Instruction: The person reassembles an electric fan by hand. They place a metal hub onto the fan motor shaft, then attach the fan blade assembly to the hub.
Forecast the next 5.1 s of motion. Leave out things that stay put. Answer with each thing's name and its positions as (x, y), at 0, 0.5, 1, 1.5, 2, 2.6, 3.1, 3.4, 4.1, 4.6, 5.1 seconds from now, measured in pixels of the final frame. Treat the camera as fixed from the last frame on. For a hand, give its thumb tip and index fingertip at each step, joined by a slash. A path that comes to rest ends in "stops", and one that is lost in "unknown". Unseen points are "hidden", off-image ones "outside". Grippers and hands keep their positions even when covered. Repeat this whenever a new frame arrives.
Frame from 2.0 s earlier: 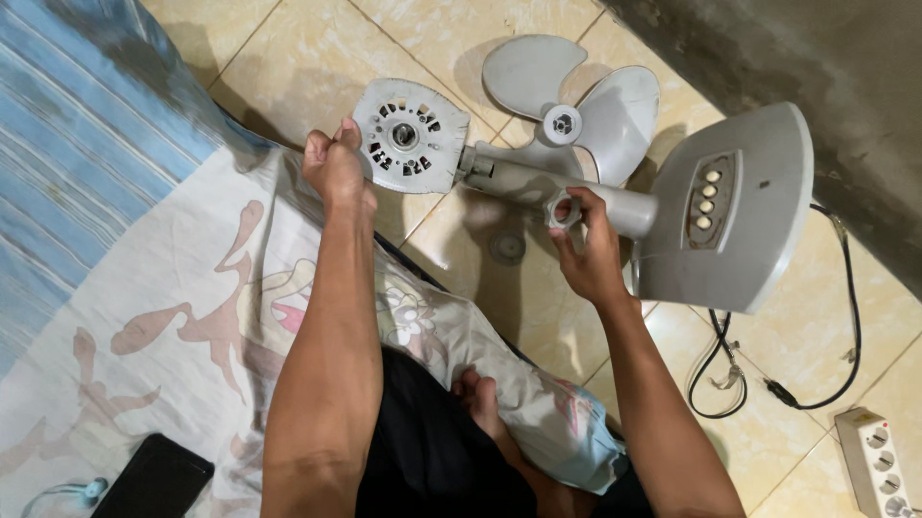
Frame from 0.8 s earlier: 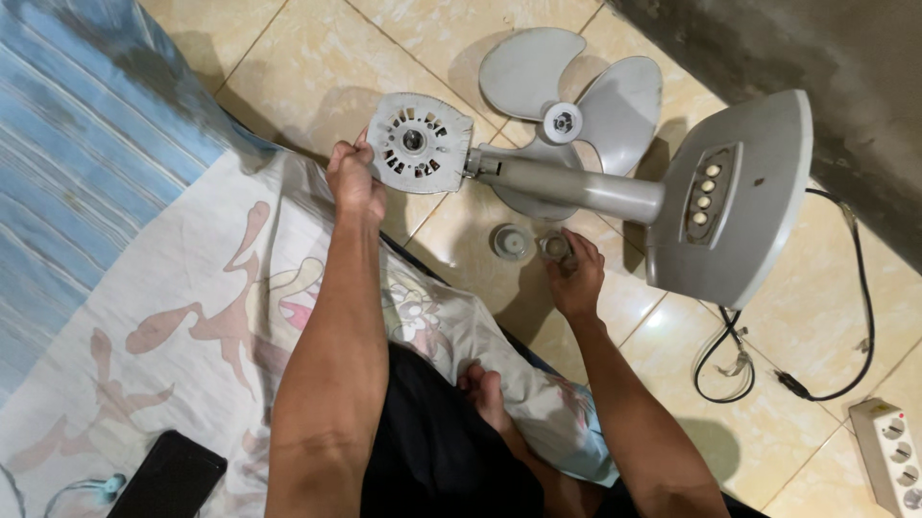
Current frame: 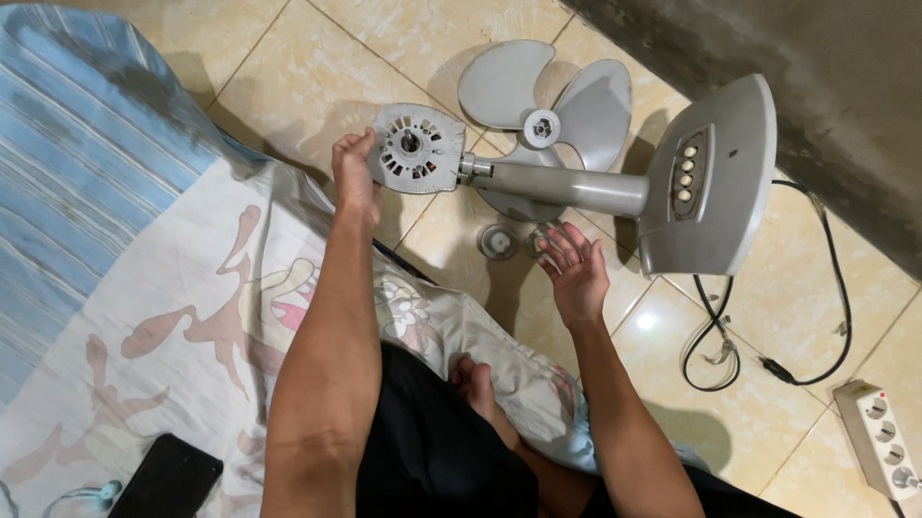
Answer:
grey electric fan body with motor and base: (586, 190) (587, 199) (587, 199) (587, 199) (587, 199) (587, 199) (587, 199) (587, 199) (583, 191) (586, 194) (593, 211)
left hand: (369, 135)/(361, 143) (332, 120)/(324, 119) (396, 199)/(458, 165) (415, 233)/(482, 203) (559, 312)/(552, 229) (514, 276)/(506, 208) (377, 167)/(368, 154) (362, 148)/(347, 141) (362, 150)/(367, 137) (366, 143)/(371, 141) (370, 119)/(377, 117)
right hand: (601, 242)/(566, 228) (624, 249)/(564, 219) (650, 255)/(582, 216) (687, 270)/(613, 224) (564, 302)/(587, 234) (588, 297)/(613, 241) (585, 276)/(589, 247) (602, 220)/(598, 226) (618, 178)/(591, 188) (624, 186)/(594, 191) (640, 212)/(602, 216)

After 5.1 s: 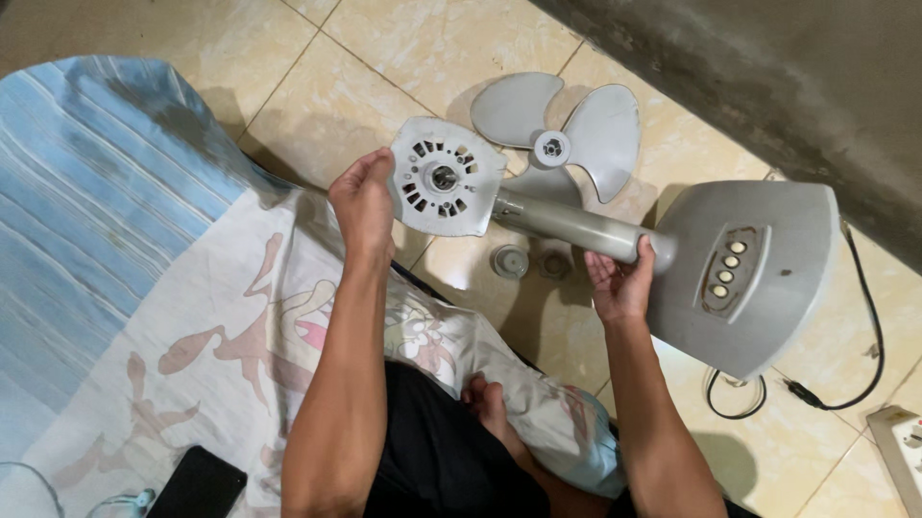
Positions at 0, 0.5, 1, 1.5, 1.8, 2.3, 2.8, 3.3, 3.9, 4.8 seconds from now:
grey star-shaped hub nut: (555, 263) (555, 263) (555, 263) (551, 264) (548, 270) (537, 268) (536, 218) (504, 216) (530, 206) (502, 214)
left hand: (385, 157)/(391, 154) (390, 159)/(400, 152) (394, 158)/(402, 151) (393, 154)/(404, 147) (404, 154)/(415, 146) (408, 161)/(420, 150) (396, 170)/(407, 160) (390, 163)/(405, 152) stops
right hand: (651, 239)/(612, 241) (650, 239)/(613, 241) (636, 258)/(610, 242) (537, 288)/(553, 240) (538, 282)/(552, 252) (553, 268)/(522, 238) (566, 214)/(519, 172) (529, 223)/(477, 155) (515, 232)/(506, 148) (453, 237)/(480, 157)

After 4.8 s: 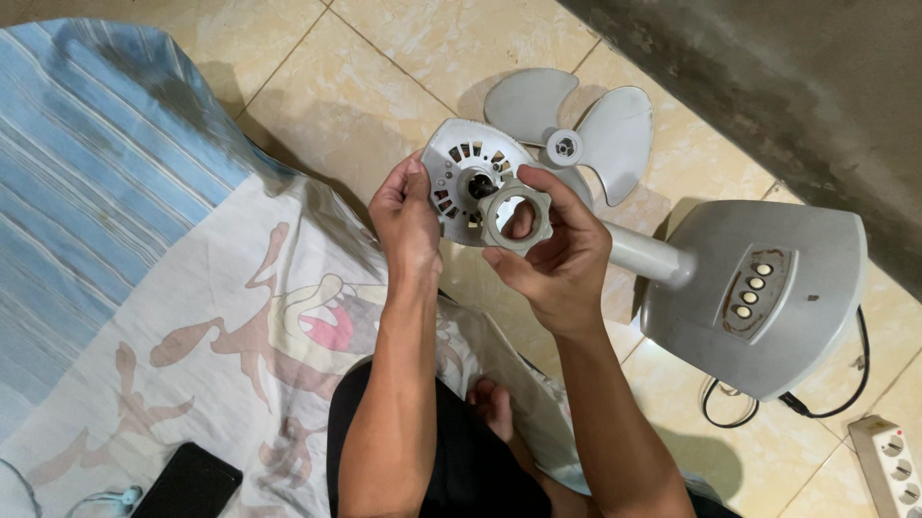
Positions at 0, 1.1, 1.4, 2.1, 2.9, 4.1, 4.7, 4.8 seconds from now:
grey star-shaped hub nut: (516, 219) (487, 189) stops
right hand: (486, 254)/(521, 172) (475, 221)/(495, 156) (476, 223)/(495, 160) (468, 220)/(493, 157) (462, 218)/(501, 156) (488, 225)/(481, 159) (479, 224)/(497, 156) (477, 222)/(499, 157)

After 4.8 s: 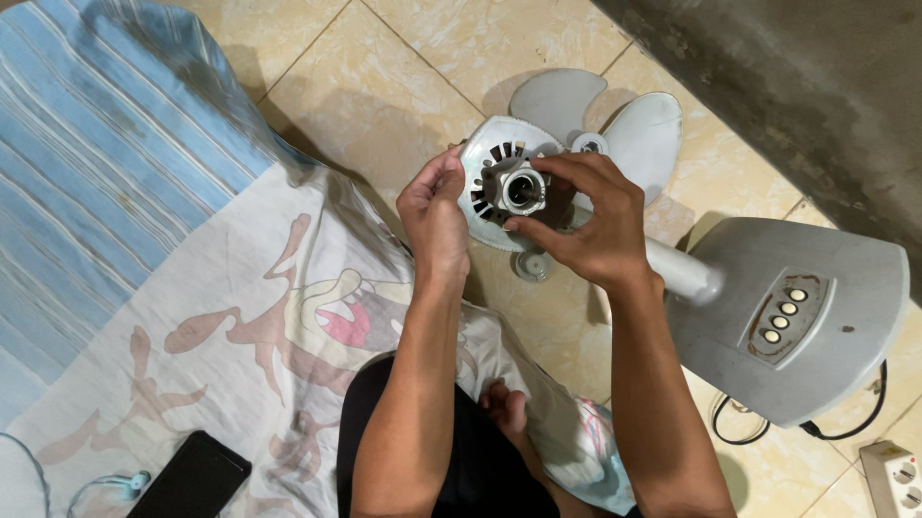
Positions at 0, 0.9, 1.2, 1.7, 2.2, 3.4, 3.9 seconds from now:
right hand: (510, 227)/(538, 162) (510, 241)/(550, 145) (534, 236)/(518, 160) (517, 232)/(516, 161) (510, 228)/(534, 159) (524, 252)/(539, 169) (510, 238)/(541, 162)

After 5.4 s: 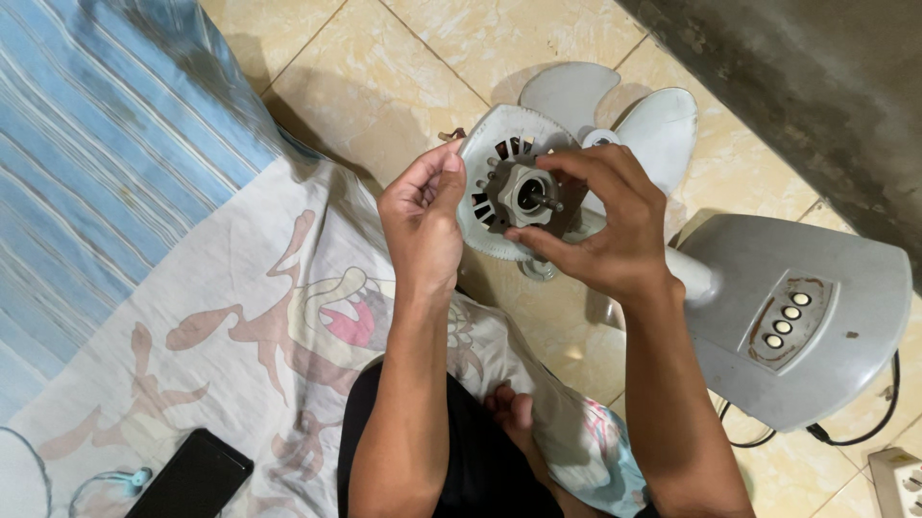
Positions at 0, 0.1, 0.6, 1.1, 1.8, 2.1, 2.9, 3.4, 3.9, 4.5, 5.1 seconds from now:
right hand: (511, 232)/(545, 160) (508, 229)/(547, 157) (504, 251)/(547, 147) (519, 237)/(533, 161) (515, 250)/(540, 151) (528, 245)/(522, 169) (506, 254)/(533, 146) (504, 233)/(536, 161) (517, 244)/(527, 149) (499, 231)/(537, 163) (543, 236)/(516, 162)

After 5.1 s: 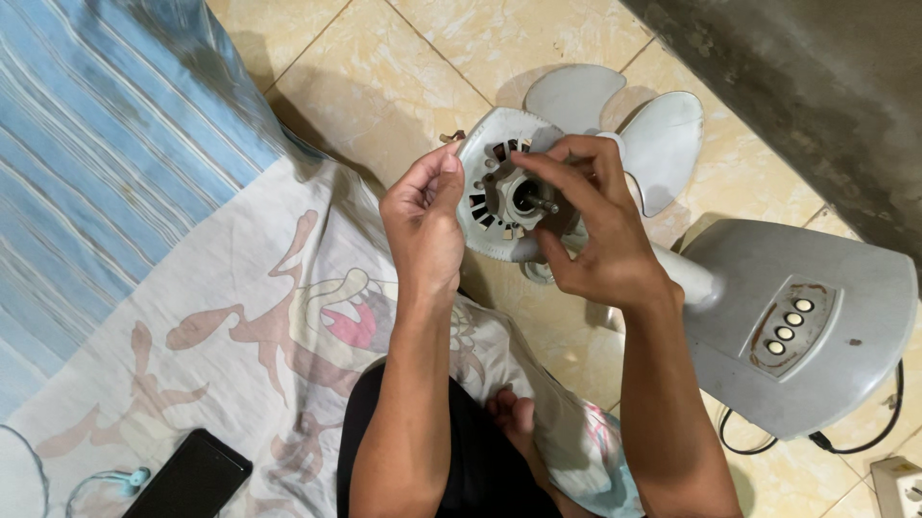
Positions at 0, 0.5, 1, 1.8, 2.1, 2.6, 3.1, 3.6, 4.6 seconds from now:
left hand: (455, 159)/(463, 141) (455, 156)/(462, 142) (453, 157)/(461, 141) (454, 156)/(462, 142) (454, 157)/(462, 144) (459, 157)/(465, 145) (462, 161)/(461, 143) (466, 162)/(458, 145) (471, 170)/(473, 150)
right hand: (544, 238)/(517, 163) (504, 235)/(536, 158) (533, 247)/(527, 154) (495, 228)/(553, 169) (506, 240)/(564, 149) (524, 241)/(526, 163) (518, 232)/(533, 161) (497, 234)/(546, 176) (517, 238)/(529, 171)

